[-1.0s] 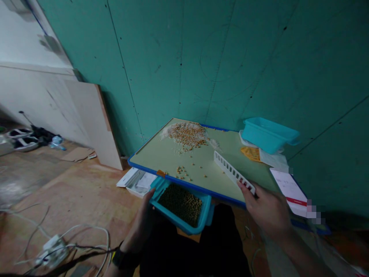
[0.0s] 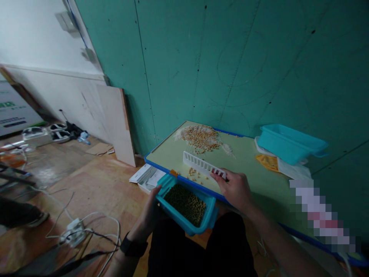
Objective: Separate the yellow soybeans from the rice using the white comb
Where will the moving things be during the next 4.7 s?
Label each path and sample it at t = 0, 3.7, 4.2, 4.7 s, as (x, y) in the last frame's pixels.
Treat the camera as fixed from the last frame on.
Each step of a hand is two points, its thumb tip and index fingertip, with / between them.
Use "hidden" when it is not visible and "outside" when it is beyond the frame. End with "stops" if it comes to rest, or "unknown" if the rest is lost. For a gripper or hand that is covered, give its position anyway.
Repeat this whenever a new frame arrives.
white slotted plastic comb: (204, 165) (202, 147) (202, 149) (201, 152)
right hand: (213, 172)/(211, 177) (207, 149)/(214, 152) (207, 150)/(213, 153) (207, 153)/(212, 154)

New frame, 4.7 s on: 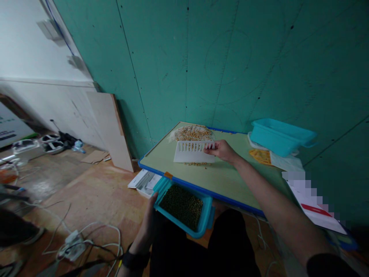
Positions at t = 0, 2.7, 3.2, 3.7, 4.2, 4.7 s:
white slotted plastic comb: (194, 152) (223, 171) (222, 172) (229, 187) (216, 167) (211, 165)
teal plastic tub of beans: (182, 206) (186, 207) (187, 207) (190, 209) (186, 209) (182, 210)
left hand: (158, 191)/(164, 188) (161, 193)/(168, 189) (160, 194)/(168, 191) (162, 194)/(172, 192) (160, 192)/(169, 190) (154, 190)/(164, 192)
right hand: (200, 153)/(205, 153) (232, 177)/(231, 184) (232, 177)/(231, 183) (244, 197)/(233, 198) (227, 171)/(223, 172) (219, 167)/(217, 167)

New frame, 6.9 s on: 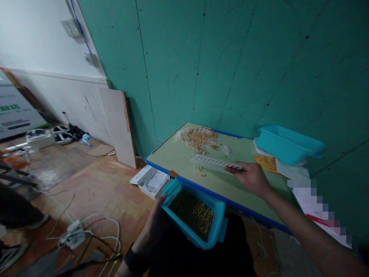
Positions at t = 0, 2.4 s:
white slotted plastic comb: (216, 164) (223, 173)
teal plastic tub of beans: (193, 213) (183, 210)
left hand: (166, 194)/(176, 192) (156, 190)/(165, 191)
right hand: (226, 167)/(223, 167) (234, 178)/(227, 178)

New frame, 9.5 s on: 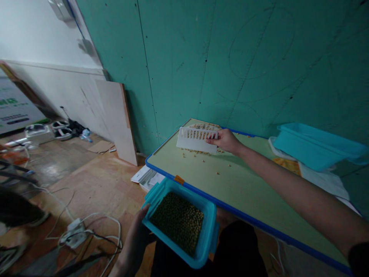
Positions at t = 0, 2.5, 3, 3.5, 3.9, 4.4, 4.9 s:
white slotted plastic comb: (198, 140) (203, 161) (253, 169) (225, 182) (212, 199) (213, 179) (202, 184)
teal plastic tub of beans: (179, 222) (180, 222) (183, 221) (186, 220) (188, 219) (186, 221) (179, 217)
right hand: (202, 142)/(205, 141) (214, 160)/(215, 158) (265, 176)/(266, 185) (242, 189)/(232, 190) (234, 208)/(219, 209) (226, 188)/(218, 188) (215, 187)/(209, 188)

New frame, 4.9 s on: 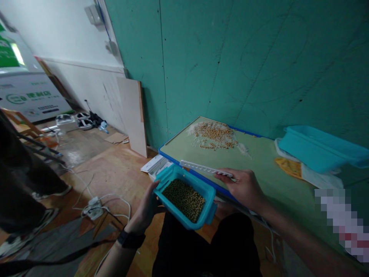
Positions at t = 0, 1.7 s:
white slotted plastic comb: (206, 170) (210, 138)
right hand: (217, 173)/(212, 173) (216, 140)/(222, 144)

